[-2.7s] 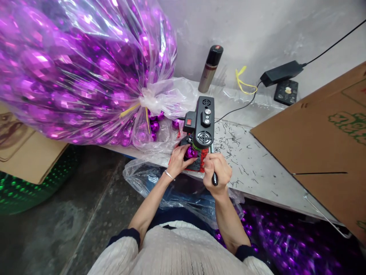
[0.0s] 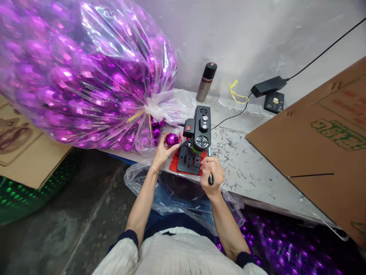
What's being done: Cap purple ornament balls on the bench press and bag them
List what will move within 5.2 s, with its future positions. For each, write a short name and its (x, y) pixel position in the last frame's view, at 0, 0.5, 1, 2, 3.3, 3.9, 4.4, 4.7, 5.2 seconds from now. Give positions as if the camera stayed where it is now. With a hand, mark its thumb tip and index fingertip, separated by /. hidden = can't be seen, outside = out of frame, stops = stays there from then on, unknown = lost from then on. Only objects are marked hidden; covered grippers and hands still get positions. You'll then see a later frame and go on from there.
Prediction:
black press lever handle: (210, 176) (216, 173) (213, 175) (202, 177) (217, 173) (214, 175) (211, 177) (208, 179) (206, 178)
purple ornament ball: (172, 140) (185, 156) (191, 157) (191, 158) hidden hidden hidden hidden hidden
purple ornament ball: hidden (166, 139) (166, 139) (166, 139) (181, 155) (189, 156) stops
left hand: (176, 142)/(171, 133) (187, 159)/(182, 150) (195, 163)/(190, 150) (195, 162)/(190, 150) (181, 158)/(179, 149) (192, 164)/(188, 152) stops

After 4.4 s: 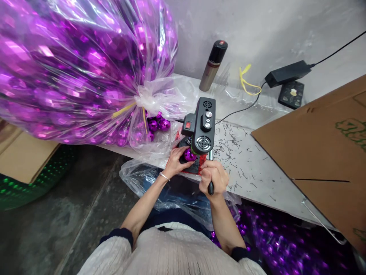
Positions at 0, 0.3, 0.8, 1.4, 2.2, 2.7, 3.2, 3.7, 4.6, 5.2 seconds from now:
black press lever handle: (210, 184) (206, 184) (205, 182) (211, 184) (216, 183) (215, 184) (213, 184) (206, 184) (219, 182) (216, 182)
purple ornament ball: (190, 155) (189, 155) (190, 156) (187, 183) hidden hidden hidden hidden hidden hidden
purple ornament ball: (164, 125) (164, 125) (164, 125) (164, 125) (174, 145) (187, 154) (190, 156) (189, 155) (190, 155) (180, 167)
left hand: (193, 162)/(189, 148) (193, 162)/(189, 148) (193, 161)/(189, 148) (189, 177)/(185, 155) (180, 148)/(174, 135) (191, 161)/(186, 146) (194, 162)/(188, 147) (194, 163)/(189, 148) (196, 162)/(189, 147) (187, 176)/(181, 158)
right hand: (205, 170)/(199, 174) (202, 173)/(196, 174) (202, 173)/(197, 174) (207, 167)/(200, 175) (208, 165)/(204, 174) (207, 166)/(201, 173) (206, 168)/(200, 174) (201, 173)/(197, 174) (213, 163)/(205, 174) (211, 164)/(204, 175)

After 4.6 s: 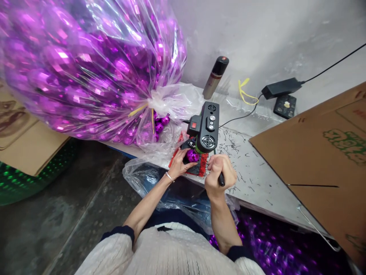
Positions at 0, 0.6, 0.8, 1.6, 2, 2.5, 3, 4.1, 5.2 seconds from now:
black press lever handle: (221, 177) (218, 178) (217, 179) (215, 178) (217, 177) (217, 180) (216, 181) (213, 183) (217, 182)
purple ornament ball: (193, 156) (183, 166) (186, 192) hidden hidden hidden hidden hidden hidden
purple ornament ball: hidden hidden hidden hidden (165, 127) (177, 158) (182, 155) (192, 156) (193, 158)
left hand: (197, 164)/(191, 149) (189, 176)/(183, 159) (191, 204)/(189, 181) unknown
right hand: (216, 160)/(208, 170) (214, 162)/(207, 172) (213, 163)/(206, 173) (211, 163)/(205, 172) (205, 169)/(207, 168) (208, 171)/(205, 170) (208, 171)/(204, 171) (207, 173)/(202, 176) (211, 170)/(205, 176)

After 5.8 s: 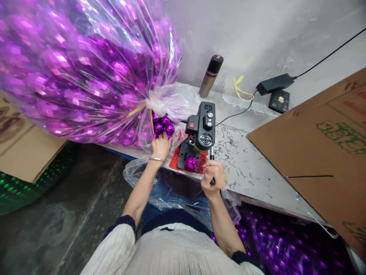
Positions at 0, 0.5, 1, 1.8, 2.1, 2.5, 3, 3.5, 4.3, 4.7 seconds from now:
purple ornament ball: (169, 142) (170, 143) (177, 158) (190, 152) (194, 153) (194, 151) (194, 152) (195, 163) hidden hidden
purple ornament ball: hidden (169, 130) (169, 130) (169, 130) (169, 130) (169, 130) (169, 130) (169, 130) (172, 140) (186, 151)
left hand: (170, 137)/(164, 132) (173, 148)/(167, 137) (173, 162)/(174, 154) (193, 160)/(185, 147) (196, 162)/(189, 148) (196, 162)/(189, 148) (196, 162)/(189, 148) (193, 178)/(188, 157) (173, 139)/(174, 135) (189, 157)/(185, 144)

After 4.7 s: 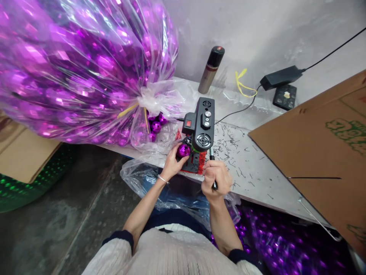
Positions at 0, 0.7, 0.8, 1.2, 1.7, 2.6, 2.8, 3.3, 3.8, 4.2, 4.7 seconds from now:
black press lever handle: (214, 182) (211, 183) (211, 182) (211, 183) (206, 182) (210, 181) (212, 181) (207, 180) stops
purple ornament ball: (184, 150) (187, 153) (189, 154) (190, 155) (189, 155) (190, 154) (192, 164) hidden hidden hidden hidden
purple ornament ball: hidden hidden hidden hidden hidden hidden hidden hidden (162, 123) (175, 149) (189, 154)
left hand: (187, 156)/(182, 143) (190, 161)/(186, 146) (191, 162)/(188, 147) (193, 163)/(189, 148) (194, 163)/(190, 148) (192, 161)/(189, 146) (190, 173)/(189, 159) (158, 129)/(160, 122) (167, 125)/(161, 118) (171, 144)/(173, 140) (191, 160)/(186, 147)
right hand: (208, 169)/(202, 175) (205, 172)/(200, 176) (205, 172)/(200, 176) (205, 173)/(199, 175) (202, 176)/(197, 177) (206, 170)/(199, 176) (207, 168)/(201, 175) (203, 169)/(197, 177) stops

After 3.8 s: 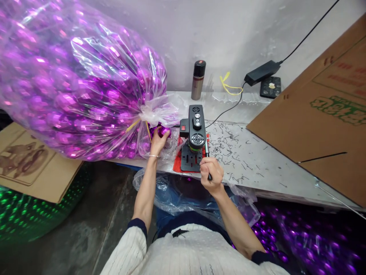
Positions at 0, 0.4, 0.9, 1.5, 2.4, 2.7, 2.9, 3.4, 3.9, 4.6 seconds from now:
purple ornament ball: (164, 131) (177, 151) (191, 154) (192, 154) (192, 156) (190, 170) (187, 186) hidden hidden hidden
purple ornament ball: hidden hidden hidden hidden hidden hidden hidden hidden (179, 156) (193, 156)
left hand: (168, 133)/(163, 128) (174, 149)/(176, 146) (196, 161)/(189, 150) (198, 161)/(191, 150) (198, 160)/(191, 149) (196, 178)/(191, 162) (189, 173)/(182, 156) (171, 134)/(175, 130) (171, 152)/(180, 154) (197, 161)/(190, 150)

